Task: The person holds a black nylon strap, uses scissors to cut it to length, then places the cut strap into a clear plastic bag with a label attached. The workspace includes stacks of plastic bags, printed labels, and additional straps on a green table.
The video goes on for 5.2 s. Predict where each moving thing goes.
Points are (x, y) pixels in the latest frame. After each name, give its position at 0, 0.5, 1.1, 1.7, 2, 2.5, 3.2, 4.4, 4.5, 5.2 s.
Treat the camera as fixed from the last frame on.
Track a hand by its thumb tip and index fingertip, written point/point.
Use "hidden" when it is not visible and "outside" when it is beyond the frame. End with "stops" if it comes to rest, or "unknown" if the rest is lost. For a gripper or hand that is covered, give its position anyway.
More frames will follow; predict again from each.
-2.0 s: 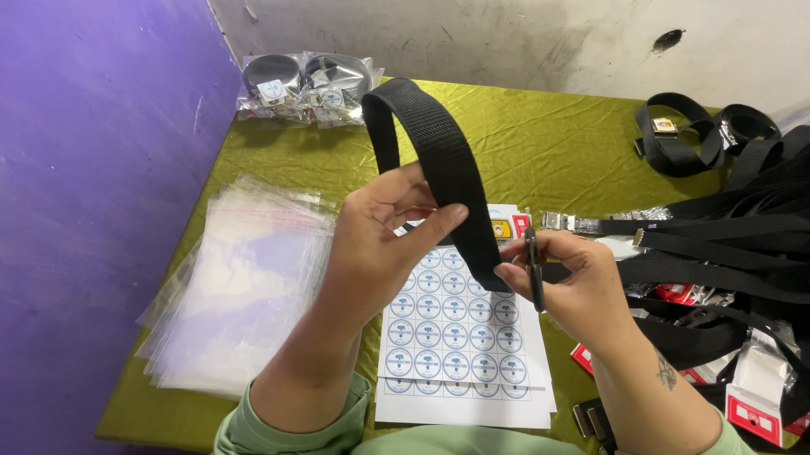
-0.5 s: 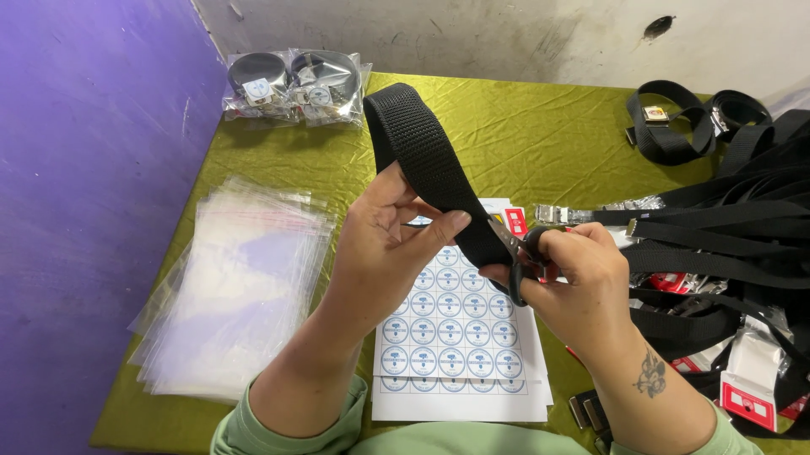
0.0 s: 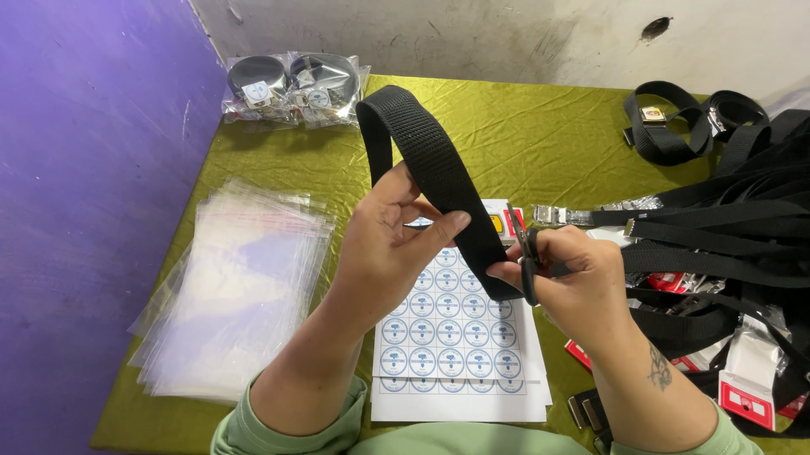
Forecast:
black nylon belt with yellow buckle and red tag: (424, 149) (408, 164) (432, 171) (459, 180) (459, 180) (452, 191) (446, 185) (466, 197) (469, 197) (469, 210)
black-handled scissors: (525, 250) (494, 264) (513, 252) (520, 249) (520, 250) (514, 252) (521, 239) (517, 251) stops
left hand: (465, 217)/(461, 189) (411, 182)/(410, 144) (437, 196)/(439, 194) (476, 218)/(478, 190) (474, 216)/(476, 195) (437, 190)/(441, 156) (443, 198)/(413, 130) (467, 213)/(444, 145) (474, 217)/(455, 152) (456, 199)/(449, 163)
right hand: (493, 274)/(518, 263) (499, 282)/(519, 284) (486, 275)/(513, 269) (485, 269)/(548, 273) (488, 263)/(555, 278) (492, 266)/(520, 279) (487, 271)/(517, 246) (481, 282)/(529, 267) (479, 284)/(529, 269) (486, 270)/(539, 275)

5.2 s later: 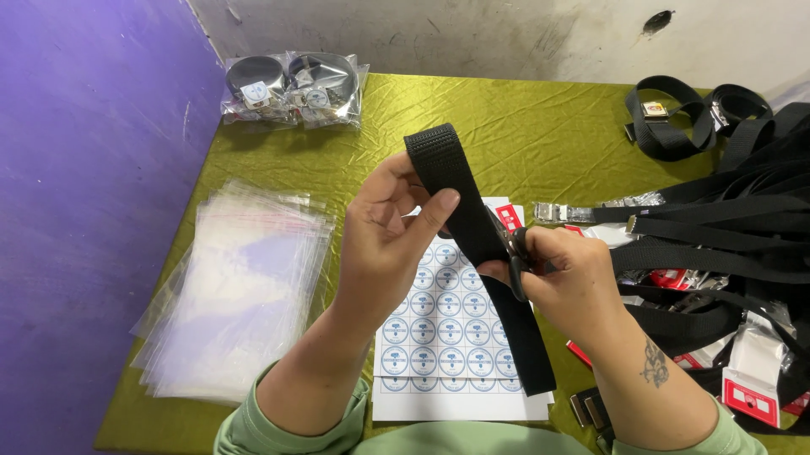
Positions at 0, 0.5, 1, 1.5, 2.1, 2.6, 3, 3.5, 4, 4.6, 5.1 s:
black nylon belt with yellow buckle and red tag: (466, 209) (486, 214) (477, 212) (481, 221) (493, 215) (453, 217) (465, 224) (490, 232) (468, 222) (469, 223) (477, 232)
black-handled scissors: (513, 249) (522, 246) (521, 247) (521, 242) (527, 251) (500, 247) (509, 241) (521, 247) (512, 253) (517, 230) (512, 244)
left hand: (451, 198)/(445, 162) (479, 219)/(472, 187) (452, 198)/(457, 149) (471, 209)/(457, 165) (487, 230)/(471, 160) (410, 174)/(390, 123) (435, 193)/(407, 137) (476, 213)/(459, 169) (417, 172)/(418, 141) (430, 183)/(407, 137) (456, 206)/(446, 158)
right hand: (485, 268)/(538, 274) (483, 274)/(535, 269) (490, 264)/(544, 273) (482, 274)/(537, 263) (490, 265)/(531, 275) (477, 273)/(525, 278) (473, 282)/(527, 266) (484, 266)/(548, 272) (487, 267)/(541, 277) (482, 266)/(532, 252) (477, 280)/(535, 267)

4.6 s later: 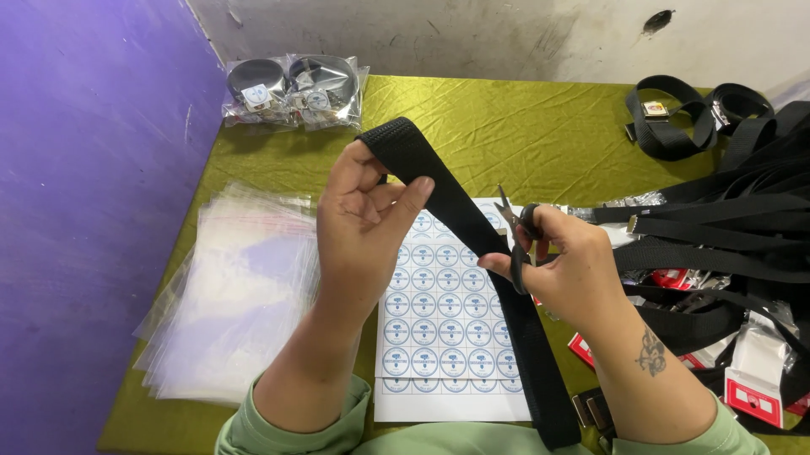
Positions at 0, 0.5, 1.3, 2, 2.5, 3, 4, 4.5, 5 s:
black nylon belt with yellow buckle and red tag: (468, 225) (476, 234) (487, 238) (441, 233) stops
black-handled scissors: (516, 231) (511, 245) (538, 243) (497, 248) (496, 237) (498, 215) (498, 232) (487, 238) (491, 240)
left hand: (428, 185)/(405, 140) (454, 208)/(444, 161) (476, 220)/(457, 170) (347, 151)/(332, 109) (367, 158)/(345, 114) (385, 171)/(363, 118) (385, 170)/(358, 116) (391, 171)/(371, 120) (395, 174)/(375, 123)
right hand: (482, 267)/(532, 254) (477, 282)/(534, 269) (502, 255)/(510, 246) (486, 269)/(506, 280) (480, 259)/(505, 255) (489, 242)/(510, 182) (482, 255)/(510, 247) (475, 261)/(506, 253) (470, 261)/(513, 260)

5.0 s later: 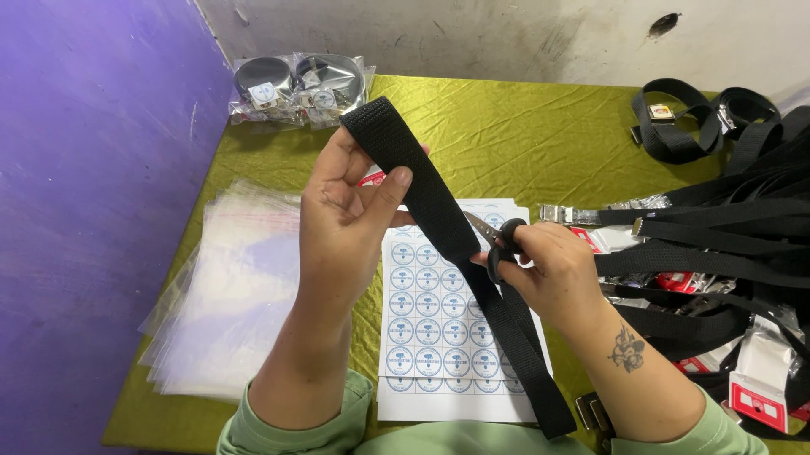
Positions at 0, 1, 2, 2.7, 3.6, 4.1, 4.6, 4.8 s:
black nylon belt with yellow buckle and red tag: (452, 236) (491, 235) (474, 252) (461, 239) (475, 250) (499, 276) (498, 330) (499, 316)
black-handled scissors: (499, 240) (557, 213) (599, 175) (532, 201) (528, 208) stops
left hand: (407, 171)/(387, 121) (487, 224)/(495, 212) (448, 212)/(458, 171) (398, 163)/(389, 124) (406, 190)/(404, 182) (472, 254)/(477, 247) (463, 324)/(471, 318) (462, 321)/(480, 303)
right hand: (477, 260)/(520, 261) (514, 236)/(511, 220) (558, 189)/(562, 158) (531, 220)/(551, 220) (489, 281)/(490, 255) (497, 246)/(496, 242) (493, 290)/(508, 275) (484, 269)/(493, 263)

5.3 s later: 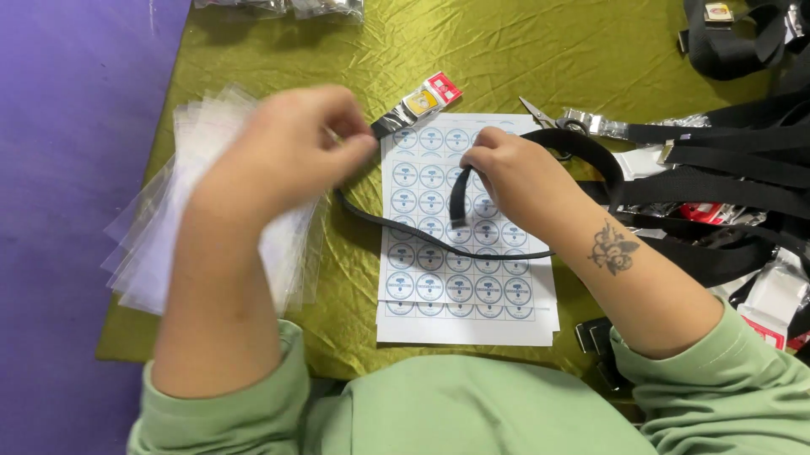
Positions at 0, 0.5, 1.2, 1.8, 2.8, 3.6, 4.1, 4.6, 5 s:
black nylon belt with yellow buckle and red tag: (487, 255) (463, 252) (462, 254) (472, 240) (466, 233) (471, 201) (457, 224) (459, 212) (462, 196)
stack of clear plastic bags: (213, 205) (216, 204) (223, 190) stops
left hand: (368, 146)/(365, 148) (321, 216)/(272, 165) (257, 205)/(213, 183) (441, 213)/(426, 191) (381, 188)/(377, 173) (358, 190)/(368, 152) (399, 208)/(412, 158) (432, 205)/(427, 163) (429, 192)/(419, 161)
right hand: (482, 170)/(468, 166) (475, 200)/(465, 192) (477, 206)/(467, 195) (463, 224)/(478, 205) (508, 194)/(494, 190) (492, 213)/(470, 187) (497, 215)/(499, 220) (484, 211)/(478, 218) (464, 232)/(457, 222)

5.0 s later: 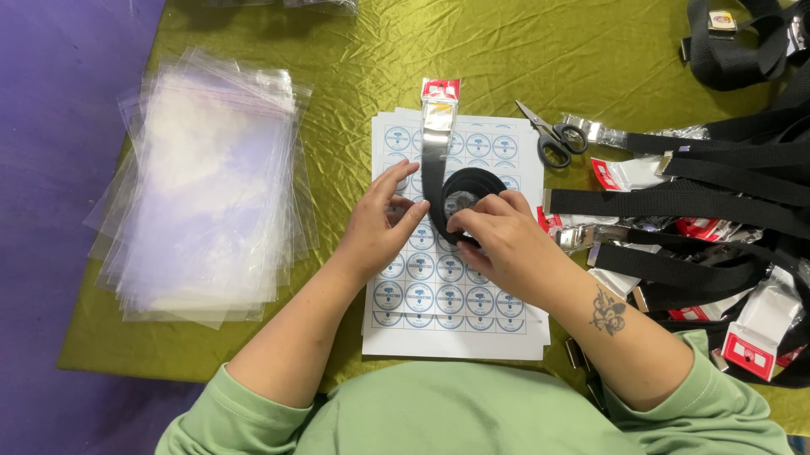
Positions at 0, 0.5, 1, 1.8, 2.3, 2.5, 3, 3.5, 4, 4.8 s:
black nylon belt with yellow buckle and red tag: (461, 205) (441, 217) (459, 224) (463, 223) (449, 223) (452, 219) (460, 197) (463, 178) (470, 173) (471, 170)
left hand: (426, 201)/(417, 166) (418, 203)/(389, 154) (432, 218)/(426, 177) (434, 213)/(429, 182) (396, 196)/(390, 170) (409, 195)/(412, 185) (408, 214)/(413, 169) (414, 209)/(418, 169) (411, 201)/(409, 169) (276, 165)/(265, 148)
right hand: (461, 243)/(454, 232) (478, 237)/(467, 247) (493, 213)/(478, 181) (450, 264)/(450, 247) (468, 261)/(456, 254) (490, 245)/(473, 243) (483, 237)/(470, 224) (477, 209)/(478, 201) (473, 217)/(477, 188) (461, 213)/(475, 195)

